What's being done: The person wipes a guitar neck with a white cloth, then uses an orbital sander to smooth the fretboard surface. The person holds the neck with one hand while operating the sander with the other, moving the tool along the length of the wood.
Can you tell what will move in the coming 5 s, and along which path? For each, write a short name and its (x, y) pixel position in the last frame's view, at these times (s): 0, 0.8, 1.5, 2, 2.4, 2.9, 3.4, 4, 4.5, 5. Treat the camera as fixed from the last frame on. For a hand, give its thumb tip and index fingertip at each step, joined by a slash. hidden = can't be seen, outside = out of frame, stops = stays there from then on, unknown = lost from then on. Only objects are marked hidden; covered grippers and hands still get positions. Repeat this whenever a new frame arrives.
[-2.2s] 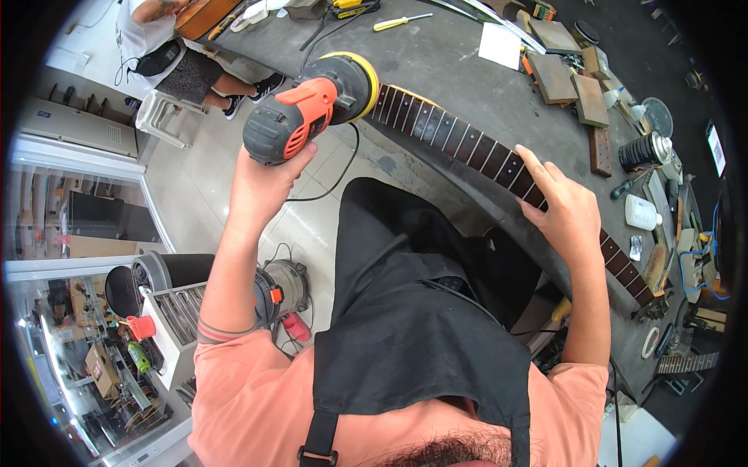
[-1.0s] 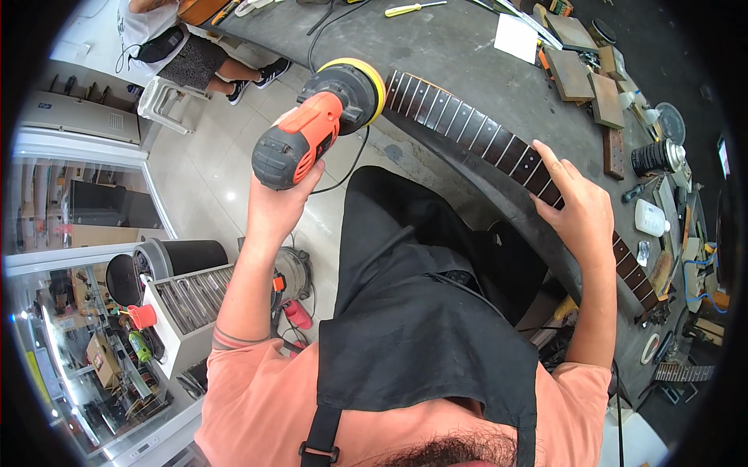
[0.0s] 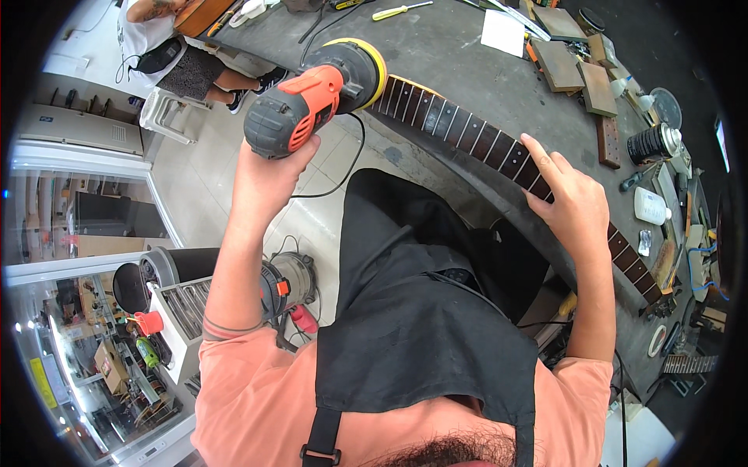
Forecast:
orange and black orbital sander: (316, 93) (318, 129) (324, 91) (318, 115) (322, 132) (330, 122) (328, 113) (338, 139) (331, 133) (336, 108)
left hand: (316, 137)/(309, 124) (319, 172)/(306, 141) (325, 145)/(315, 110) (320, 164)/(306, 126) (325, 182)/(309, 134) (329, 168)/(314, 114) (328, 167)/(312, 116) (336, 184)/(323, 133) (330, 185)/(319, 135) (335, 161)/(325, 122)

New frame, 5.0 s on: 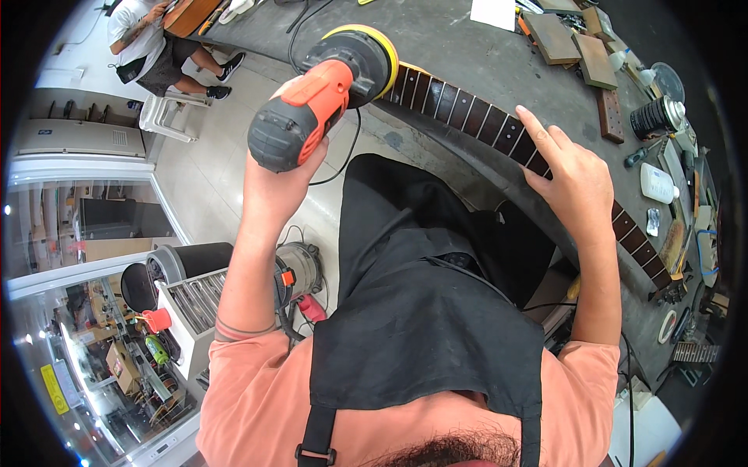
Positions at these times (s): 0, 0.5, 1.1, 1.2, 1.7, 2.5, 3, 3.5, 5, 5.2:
orange and black orbital sander: (321, 92) (317, 97) (327, 104) (325, 103) (265, 97) (300, 89) (316, 94) (289, 93) (345, 117) (312, 109)
guitar neck with dark fretboard: (524, 144) (523, 144) (525, 144) (523, 145) (529, 152) (520, 159) (523, 159) (534, 143) (529, 147) (529, 148)
left hand: (324, 145)/(311, 107) (320, 145)/(309, 122) (328, 154)/(310, 100) (328, 156)/(311, 102) (279, 142)/(274, 124) (303, 132)/(295, 130) (324, 137)/(312, 129) (299, 136)/(293, 121) (339, 166)/(320, 107) (325, 170)/(305, 121)
right hand: (536, 173)/(521, 107) (537, 172)/(519, 107) (536, 173)/(520, 107) (536, 173)/(520, 107) (530, 168)/(541, 145) (526, 178)/(517, 138) (530, 173)/(519, 136) (523, 163)/(535, 130) stops

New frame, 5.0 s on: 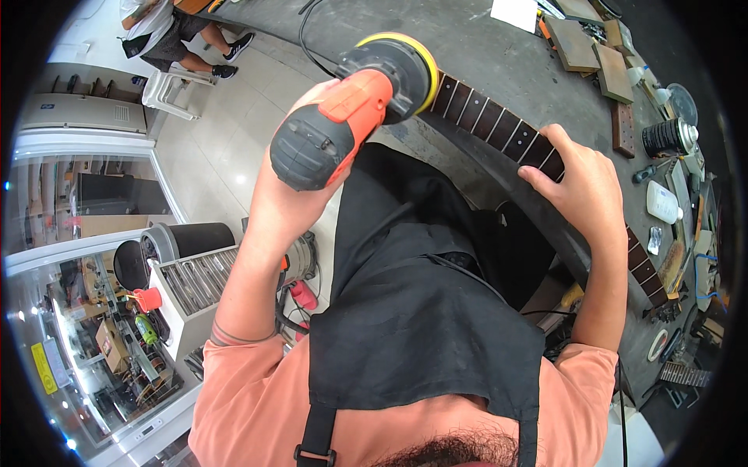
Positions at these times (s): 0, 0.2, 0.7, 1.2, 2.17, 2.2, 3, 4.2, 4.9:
orange and black orbital sander: (355, 103) (321, 93) (335, 114) (337, 119) (369, 120) (357, 112) (373, 100) (388, 118) (271, 113)
left hand: (345, 154)/(330, 91) (330, 156)/(313, 104) (336, 166)/(326, 124) (336, 169)/(326, 131) (359, 173)/(347, 115) (353, 167)/(339, 115) (368, 156)/(354, 92) (392, 165)/(367, 91) (281, 153)/(264, 125)
right hand: (530, 170)/(547, 140) (531, 170)/(546, 139) (532, 168)/(548, 136) (532, 168)/(546, 134) (530, 170)/(548, 135) (530, 169)/(548, 135) (529, 172)/(547, 136) (531, 168)/(549, 132) (569, 201)/(591, 162)

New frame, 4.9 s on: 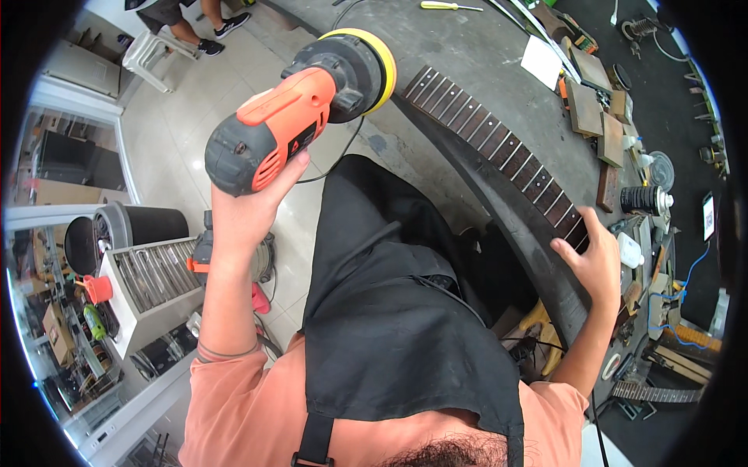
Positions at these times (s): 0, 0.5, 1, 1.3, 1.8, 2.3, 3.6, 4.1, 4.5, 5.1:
orange and black orbital sander: (299, 105) (349, 81) (383, 125) (369, 111) (407, 143) (404, 104) (427, 115) (419, 152) (419, 145) (430, 129)
guitar neck with dark fretboard: (541, 189) (534, 189) (527, 178) stops
left hand: (300, 153)/(286, 116) (341, 126)/(332, 70) (365, 176)/(364, 106) (357, 163)/(356, 103) (382, 183)/(396, 122) (384, 164)/(390, 97) (409, 161)/(410, 120) (395, 191)/(410, 125) (399, 195)/(413, 122) (407, 186)/(419, 126)
right hand: (555, 243)/(579, 213) (544, 230)/(573, 212) (544, 227)/(573, 211) stops

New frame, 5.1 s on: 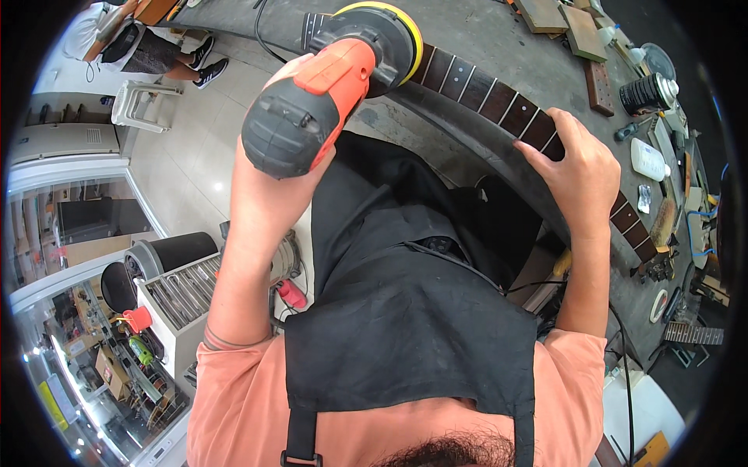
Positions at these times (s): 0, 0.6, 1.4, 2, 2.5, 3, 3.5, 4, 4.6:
orange and black orbital sander: (334, 78) (356, 75) (356, 91) (336, 93) (245, 66) (343, 68) (319, 50) (338, 54) (332, 35)
guitar neck with dark fretboard: (484, 95) (485, 96) (485, 94) (488, 92) (479, 69) (476, 67) stops
left hand: (334, 141)/(320, 81) (346, 128)/(337, 77) (354, 156)/(340, 80) (336, 143)/(314, 74) (260, 110)/(247, 84) (334, 113)/(327, 77) (318, 97)/(308, 59) (329, 90)/(323, 50) (316, 84)/(313, 54)
right hand: (527, 141)/(555, 117) (526, 145)/(553, 115) (525, 143)/(552, 115) (545, 155)/(565, 120) (563, 162)/(593, 144) (545, 143)/(574, 125) stops

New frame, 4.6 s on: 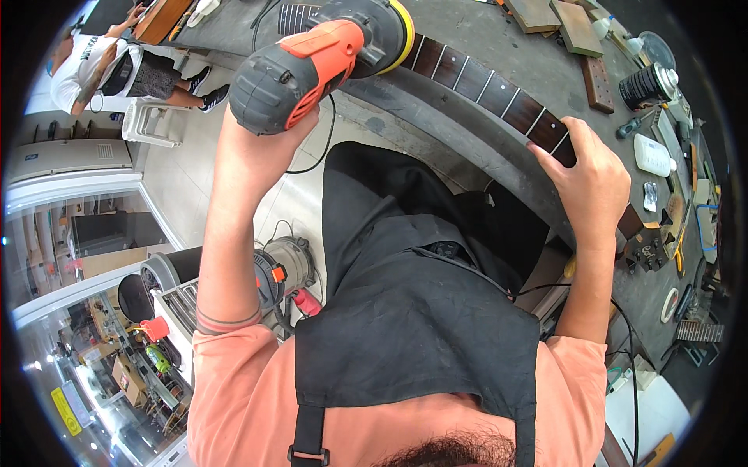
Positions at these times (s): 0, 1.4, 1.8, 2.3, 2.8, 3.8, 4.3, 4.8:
orange and black orbital sander: (323, 56) (346, 80) (333, 72) (368, 71) (346, 59) (380, 86) (391, 111) (390, 88)
guitar neck with dark fretboard: (465, 75) (471, 74) (471, 71) (473, 77) (471, 81) (477, 80) stops
left hand: (311, 106)/(306, 76) (335, 124)/(329, 61) (334, 123)/(321, 62) (354, 111)/(352, 67) (337, 112)/(332, 76) (371, 143)/(364, 71) (375, 158)/(365, 78) (378, 146)/(379, 71)

